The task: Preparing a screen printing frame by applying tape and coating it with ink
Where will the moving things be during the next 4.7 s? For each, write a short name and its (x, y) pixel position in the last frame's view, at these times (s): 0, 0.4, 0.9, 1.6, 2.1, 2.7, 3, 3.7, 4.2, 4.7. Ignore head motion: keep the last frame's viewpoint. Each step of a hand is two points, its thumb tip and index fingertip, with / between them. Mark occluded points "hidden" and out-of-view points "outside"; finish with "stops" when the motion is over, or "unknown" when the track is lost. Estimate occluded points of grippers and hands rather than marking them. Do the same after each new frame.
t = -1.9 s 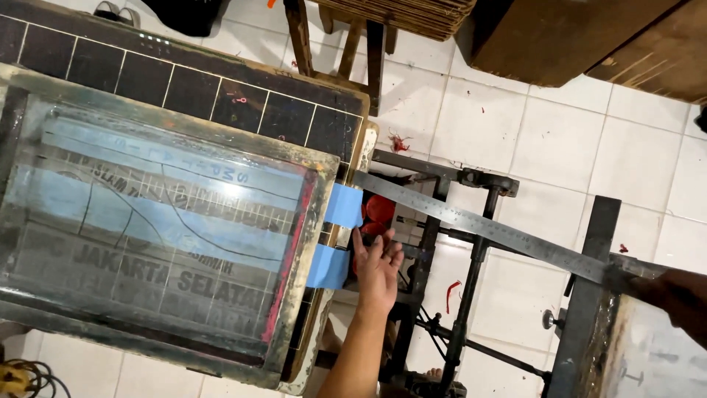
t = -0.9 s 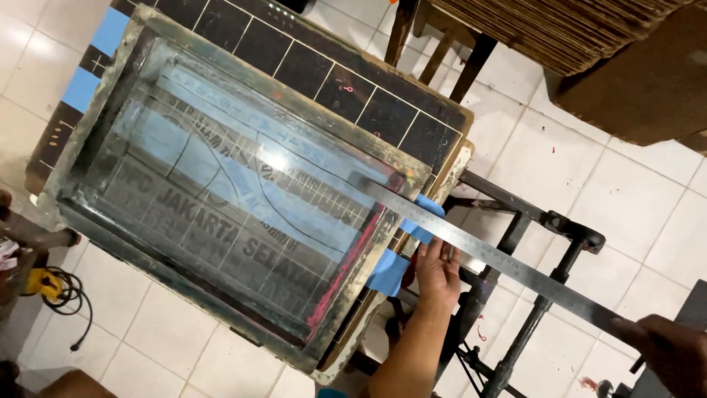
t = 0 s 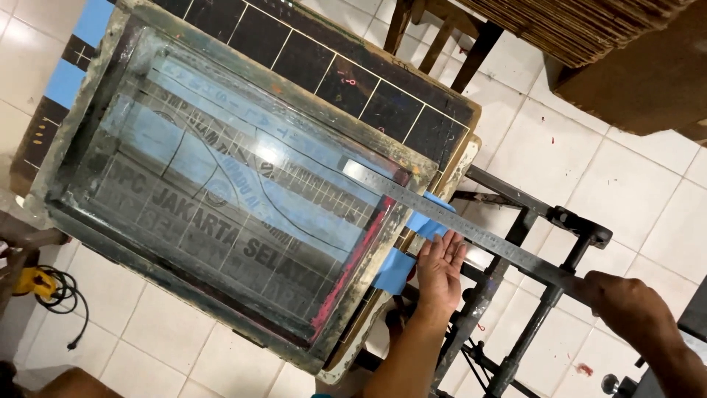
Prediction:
long steel ruler: (503, 249) (503, 248) (506, 250) (520, 263) (527, 266) (529, 267) (529, 267) (527, 268) (525, 267) (516, 263)
left hand: (436, 237)/(441, 232) (437, 237)/(440, 236) (440, 238)/(443, 239) (441, 244)/(447, 242) (448, 248)/(452, 248) (448, 248)/(453, 245) (448, 248)/(453, 240) (448, 247)/(453, 237) (447, 248)/(452, 238) (452, 263)/(456, 253)
right hand: (605, 299)/(568, 274) (611, 299)/(567, 273) (592, 302)/(561, 267) (581, 285)/(555, 269) (551, 275)/(575, 295) (553, 276)/(576, 294) (551, 275)/(575, 295) (550, 276)/(575, 295) (547, 277)/(572, 294) (591, 288)/(544, 269)

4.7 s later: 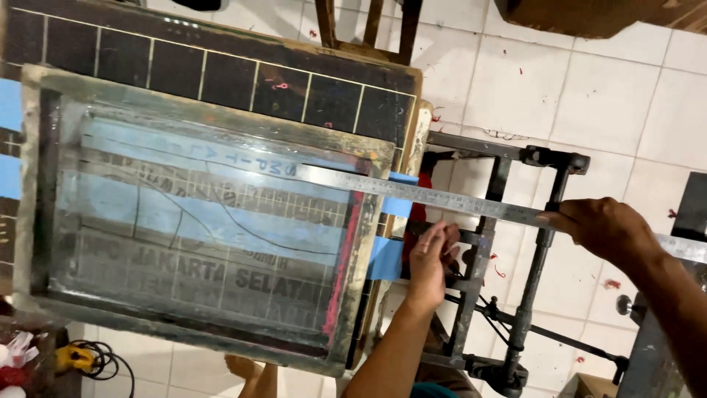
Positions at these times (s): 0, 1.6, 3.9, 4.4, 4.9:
long steel ruler: (508, 211) outside outside hidden outside
left hand: (442, 233)/(444, 222) (42, 369)/(65, 341) outside outside (94, 95)/(142, 74)
right hand: (587, 215)/(536, 210) outside unknown

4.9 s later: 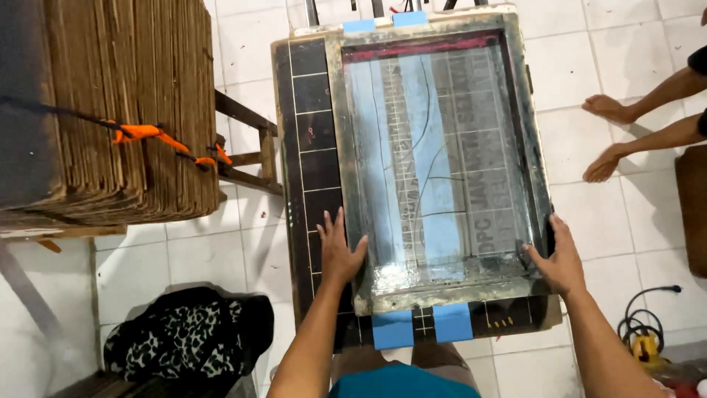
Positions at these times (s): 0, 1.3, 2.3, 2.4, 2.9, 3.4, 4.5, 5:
white can of black ink: hidden hidden hidden (699, 133) (699, 133) (699, 133) (488, 330) (422, 350)
left hand: (364, 237)/(337, 208) (365, 236)/(341, 208) (365, 235)/(341, 206) (364, 236)/(340, 207) (369, 237)/(339, 208) (584, 210)/(580, 138) (488, 370)/(468, 299) (436, 380)/(406, 315)
right hand: (527, 246)/(552, 216) (534, 234)/(546, 209) (534, 233)/(546, 209) (535, 233)/(546, 209) (545, 231)/(559, 209) (620, 202)/(695, 171) (487, 371)/(489, 358) (458, 377)/(485, 376)

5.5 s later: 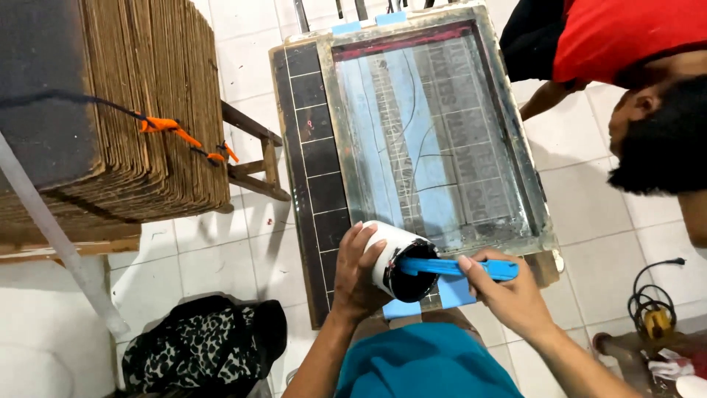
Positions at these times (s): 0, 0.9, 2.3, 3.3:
white can of black ink: (400, 261) (391, 247) (350, 234) (344, 245)
blue plastic spatula: (453, 268) (489, 249) (429, 249) (441, 260)
left hand: (401, 270)/(383, 246) (401, 273)/(365, 227) (379, 255)/(324, 212) (347, 266)/(330, 225)
right hand: (463, 259)/(469, 287) (537, 242)/(544, 264) (451, 257)/(446, 252) (473, 254)/(471, 252)

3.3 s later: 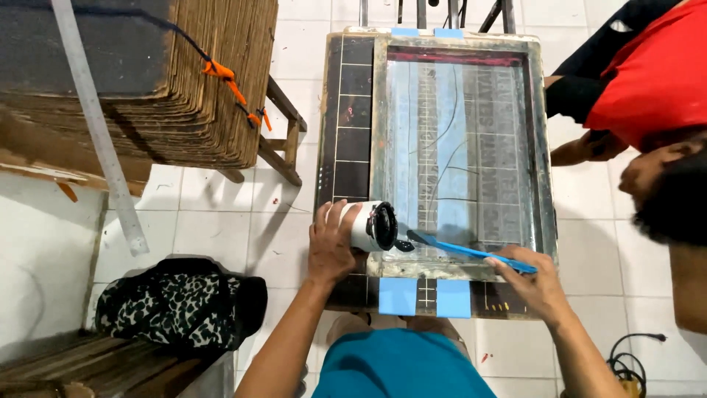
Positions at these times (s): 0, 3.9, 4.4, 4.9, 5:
small grey squeegee: hidden (574, 269) (578, 280) (579, 275) (588, 272)
right hand: (490, 262)/(488, 260) (588, 261)/(593, 265) (585, 278)/(592, 279) (591, 272)/(591, 272) (601, 270)/(599, 270)

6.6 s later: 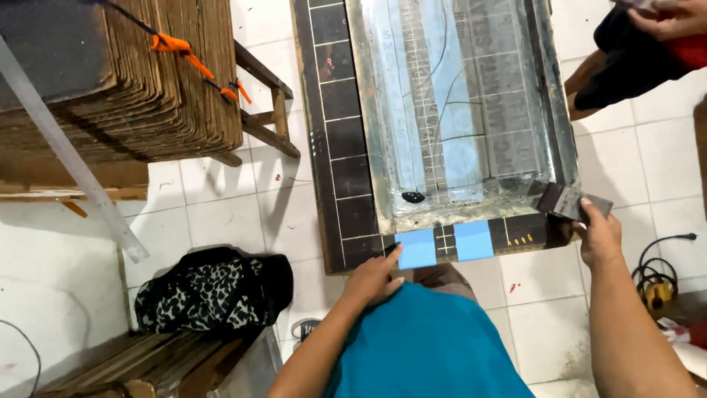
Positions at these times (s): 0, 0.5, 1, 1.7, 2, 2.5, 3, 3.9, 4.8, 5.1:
small grey squeegee: (573, 202) (576, 183) (571, 180) (567, 182) (569, 181) (443, 195) (421, 198) stops
left hand: (401, 276)/(400, 242) (386, 162)/(357, 138) (393, 155)/(366, 129) (390, 158)/(365, 132) (390, 159)/(365, 132) (394, 153)/(365, 133) (387, 146)/(364, 128) stops
right hand: (585, 199)/(587, 199) (585, 179)/(585, 172) (581, 177)/(584, 169) (577, 180)/(580, 173) (579, 179)/(580, 174) (456, 203)/(451, 185) (430, 208)/(423, 194) stops

